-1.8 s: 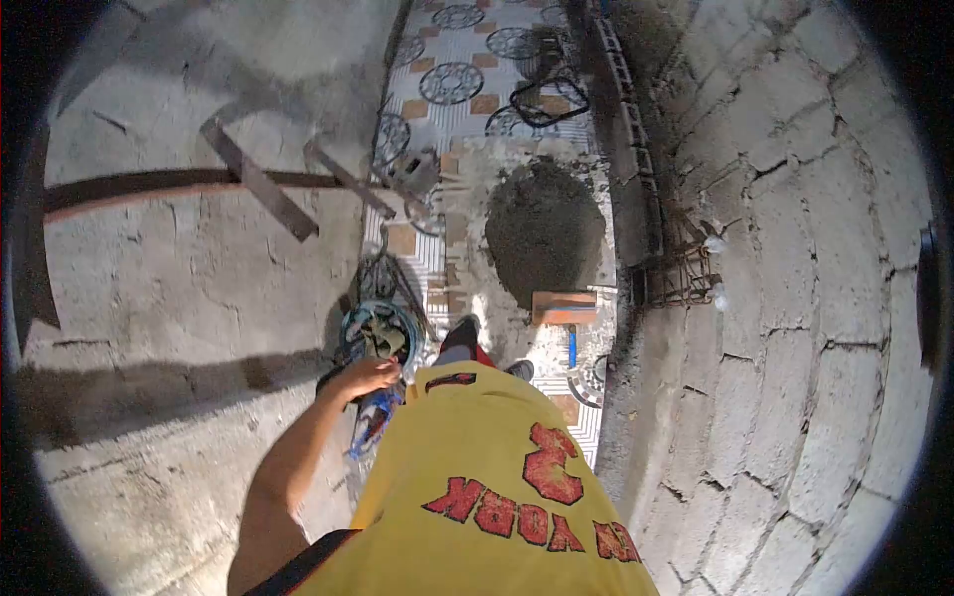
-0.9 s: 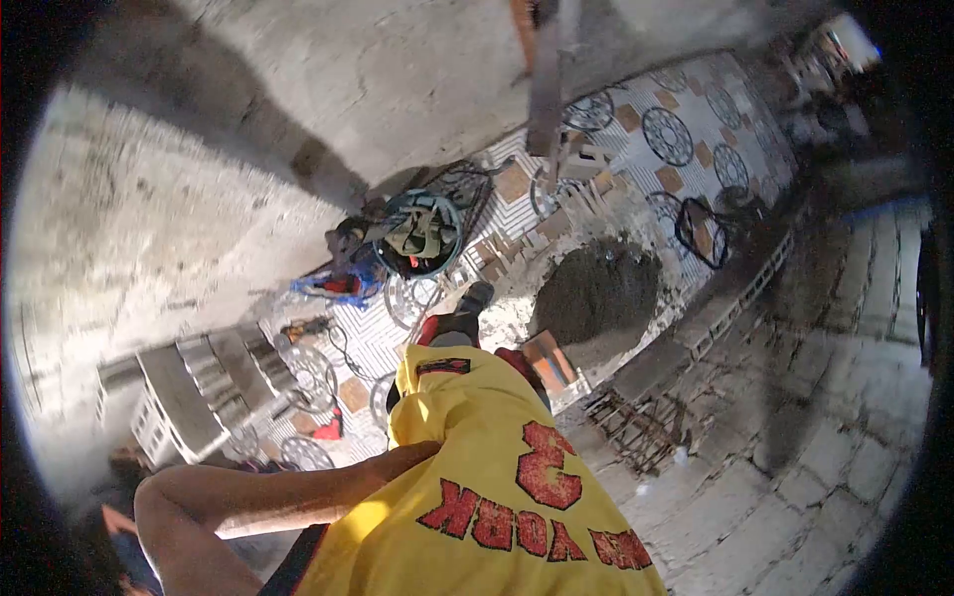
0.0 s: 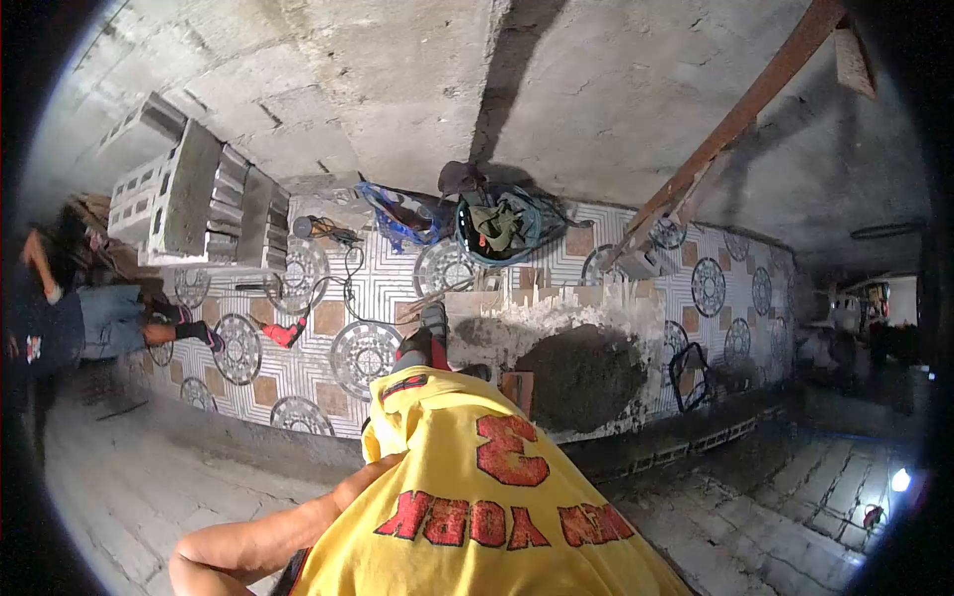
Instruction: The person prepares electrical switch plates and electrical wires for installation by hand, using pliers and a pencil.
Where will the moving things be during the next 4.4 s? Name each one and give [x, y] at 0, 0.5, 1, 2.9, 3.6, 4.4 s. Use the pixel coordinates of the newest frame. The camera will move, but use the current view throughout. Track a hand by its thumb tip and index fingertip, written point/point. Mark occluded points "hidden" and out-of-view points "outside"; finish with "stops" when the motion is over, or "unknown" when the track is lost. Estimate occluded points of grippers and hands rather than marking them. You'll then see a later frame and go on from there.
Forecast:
small green-labelled bottle: hidden hidden hidden [569, 229] [493, 297] [485, 284]
left hand: [416, 502]/[426, 507] [388, 449]/[399, 458] [372, 426]/[379, 435] [469, 244]/[469, 250] [489, 287]/[496, 291] [482, 276]/[488, 277]
right hand: [565, 453]/[564, 454] [548, 438]/[550, 442] [573, 361]/[575, 365] [560, 227]/[567, 229] [493, 212]/[497, 207] [508, 218]/[506, 214]

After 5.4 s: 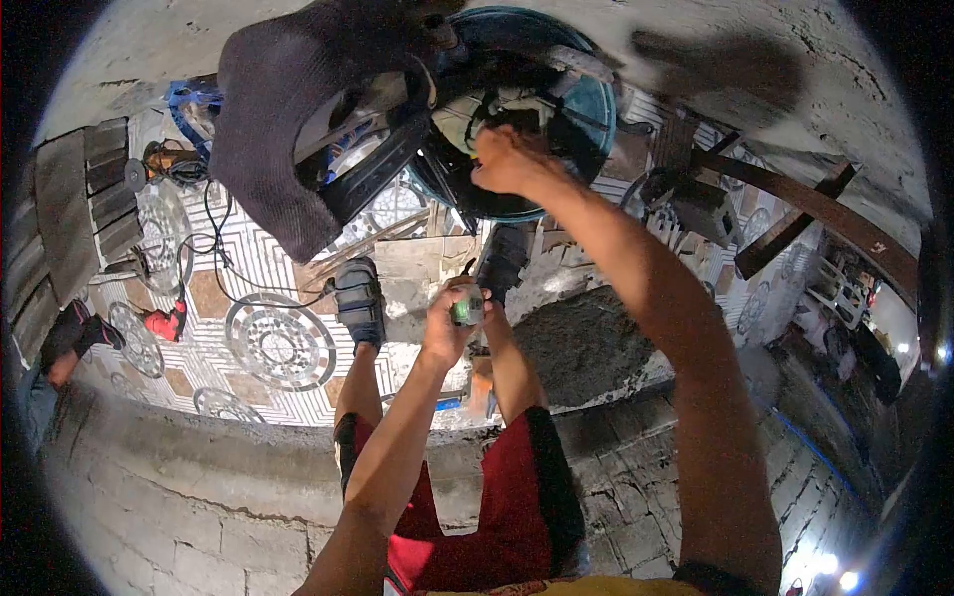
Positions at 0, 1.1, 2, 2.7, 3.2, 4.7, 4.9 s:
dark baseball cap: [306, 119] [306, 119] [351, 66] [360, 34] [360, 34] [360, 34] [376, 227]
olive green tool pouch: [507, 127] [493, 123] [471, 119] [482, 110] [497, 127] [541, 158] [539, 155]
small green-labelled bottle: [467, 308] [431, 293] hidden hidden [490, 252] hidden hidden
left hand: [460, 291]/[471, 280] [421, 275]/[431, 258] [418, 86]/[402, 52] [419, 134]/[405, 128] [505, 244]/[491, 228] [480, 271]/[460, 229] [443, 174]/[409, 127]
right hand: [477, 171]/[489, 150] [456, 183]/[453, 141] [460, 148]/[457, 109] [494, 142]/[498, 115] [538, 157]/[531, 123] [639, 285]/[632, 258] [637, 291]/[630, 248]

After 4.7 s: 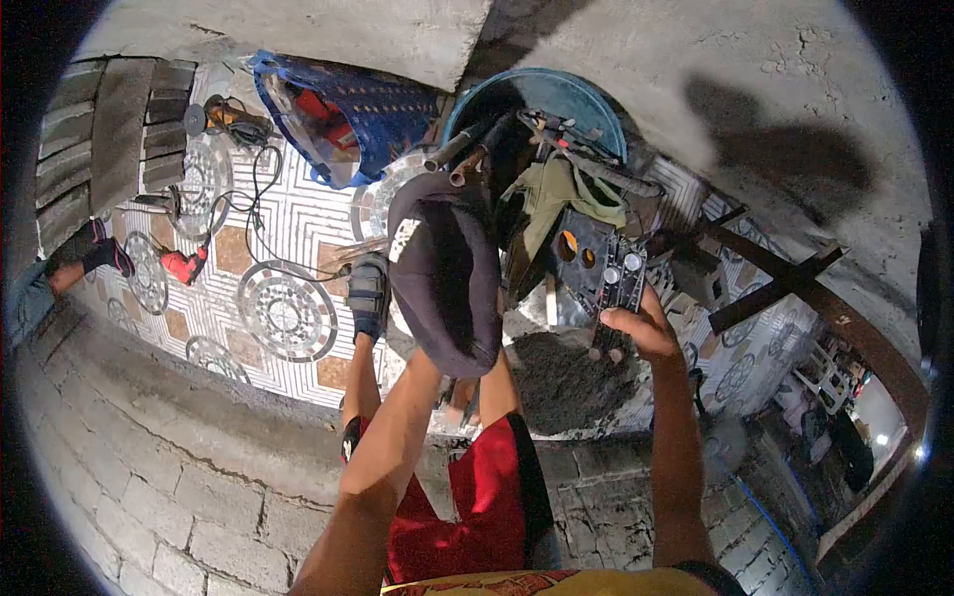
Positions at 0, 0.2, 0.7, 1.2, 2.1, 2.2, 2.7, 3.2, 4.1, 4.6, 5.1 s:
dark baseball cap: [444, 271] [423, 225] [542, 62] [646, 89] [667, 114] stops
yellow pencil: hidden hidden hidden hidden hidden hidden hidden hidden [462, 217] [433, 230] [455, 231]
small green-labelled bottle: hidden hidden hidden hidden [522, 287] [504, 275] hidden hidden hidden [453, 276] [478, 270]
left hand: [491, 274]/[483, 240] [484, 199]/[468, 162] [561, 104]/[526, 97] [568, 139]/[546, 114] [522, 289]/[520, 260] [508, 278]/[514, 254] [498, 154]/[500, 148] [518, 128]/[520, 122] [447, 268]/[448, 253] [455, 249]/[460, 239] [488, 250]/[495, 251]
right hand: [610, 312]/[610, 291] [608, 317]/[610, 284] [608, 307]/[616, 268] [609, 303]/[610, 258] [601, 304]/[606, 271] [600, 305]/[605, 275] [586, 310]/[592, 285] [591, 308]/[598, 278] [583, 307]/[587, 285] [583, 294]/[591, 270] [578, 299]/[587, 276]

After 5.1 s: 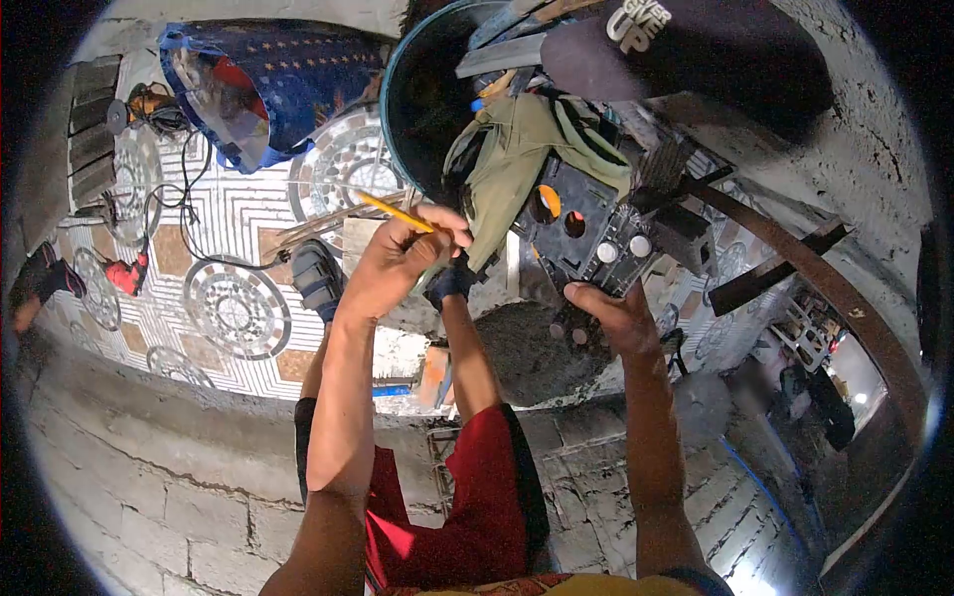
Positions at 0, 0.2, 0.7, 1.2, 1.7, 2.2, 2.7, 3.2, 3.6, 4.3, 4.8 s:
olive green tool pouch: [525, 152] [531, 162] [519, 160] [439, 143] [432, 144] [487, 134] [483, 141] [487, 148] [475, 137] [480, 140] [474, 134]
black folding stand with white knobs: [587, 235] [591, 242] [590, 240] [543, 158] [531, 171] [451, 184] [454, 215] stops
yellow pencil: [400, 215] [422, 242] [516, 273] [351, 219] [363, 230] [374, 234] [348, 239] [331, 229] [340, 229] [329, 232] [333, 232]
small green-labelled bottle: [435, 265] [456, 271] hidden hidden hidden hidden hidden hidden hidden hidden hidden
short orange pipe: hidden hidden hidden hidden hidden [541, 170] [541, 170] [541, 170] [533, 138] [554, 139] [496, 123]
flat metal scraper blade: hidden hidden hidden hidden hidden hidden hidden hidden [518, 184] [535, 171] hidden
left hand: [447, 237]/[457, 237] [471, 252]/[471, 243] [497, 259]/[480, 236] [402, 190]/[413, 194] [415, 195]/[427, 214] [421, 203]/[424, 234] [401, 202]/[404, 237] [378, 199]/[392, 195] [385, 204]/[397, 211] [375, 205]/[386, 205] [383, 203]/[396, 213]
right hand: [569, 292]/[578, 259] [571, 295]/[578, 257] [572, 294]/[579, 249] [572, 203]/[583, 184] [556, 219]/[564, 182] [466, 233]/[496, 216] [561, 155]/[571, 157] [554, 152]/[562, 142] [538, 182]/[552, 168] [576, 181]/[589, 185] [515, 153]/[524, 144]

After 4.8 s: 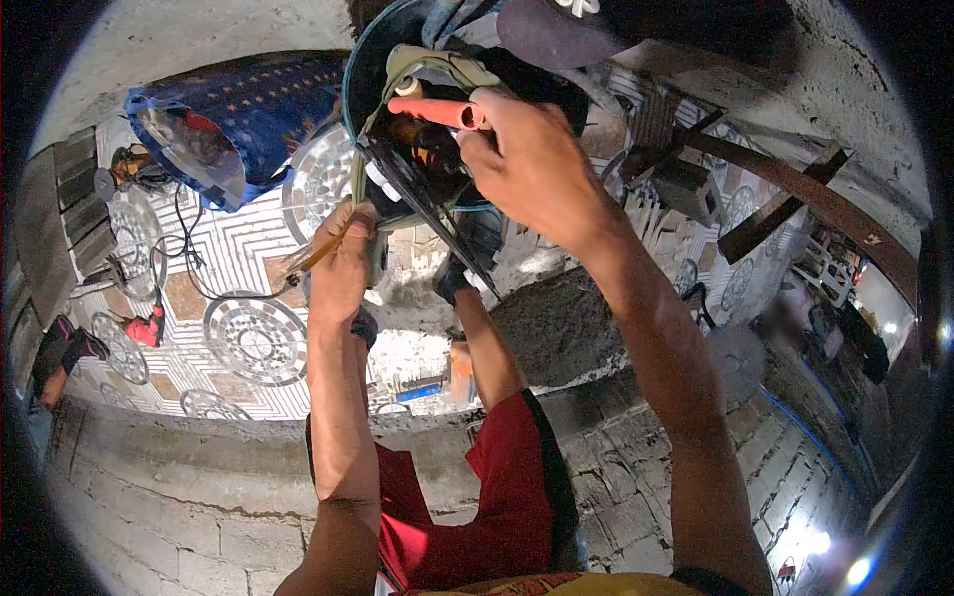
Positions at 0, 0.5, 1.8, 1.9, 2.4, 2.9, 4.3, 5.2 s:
olive green tool pouch: [432, 127] [437, 126] [434, 122] [430, 128] [458, 123] [456, 135] [438, 139] [412, 135]
black folding stand with white knobs: [422, 209] [422, 209] [468, 148] [468, 138] [409, 220] [342, 264] [346, 215] [352, 214]
yellow pencil: [320, 250] [329, 248] [338, 246] [340, 244] [325, 253] hidden hidden [372, 275]
short orange pipe: [437, 112] [422, 114] hidden hidden [365, 131] [365, 131] [365, 131] [389, 84]
flat metal scraper blade: hidden hidden hidden hidden [404, 169] [404, 169] [404, 169] [422, 117]
left hand: [362, 213]/[378, 219] [368, 213]/[379, 224] [372, 210]/[384, 220] [374, 210]/[383, 223] [353, 219]/[373, 209] [336, 237]/[333, 210] [388, 223]/[385, 215] [388, 240]/[390, 236]
right hand: [472, 136]/[480, 126] [448, 139]/[459, 123] [496, 215]/[496, 210] [490, 201]/[495, 204] [513, 182]/[527, 171] [493, 152]/[510, 147] [487, 151]/[498, 147] [459, 126]/[484, 128]

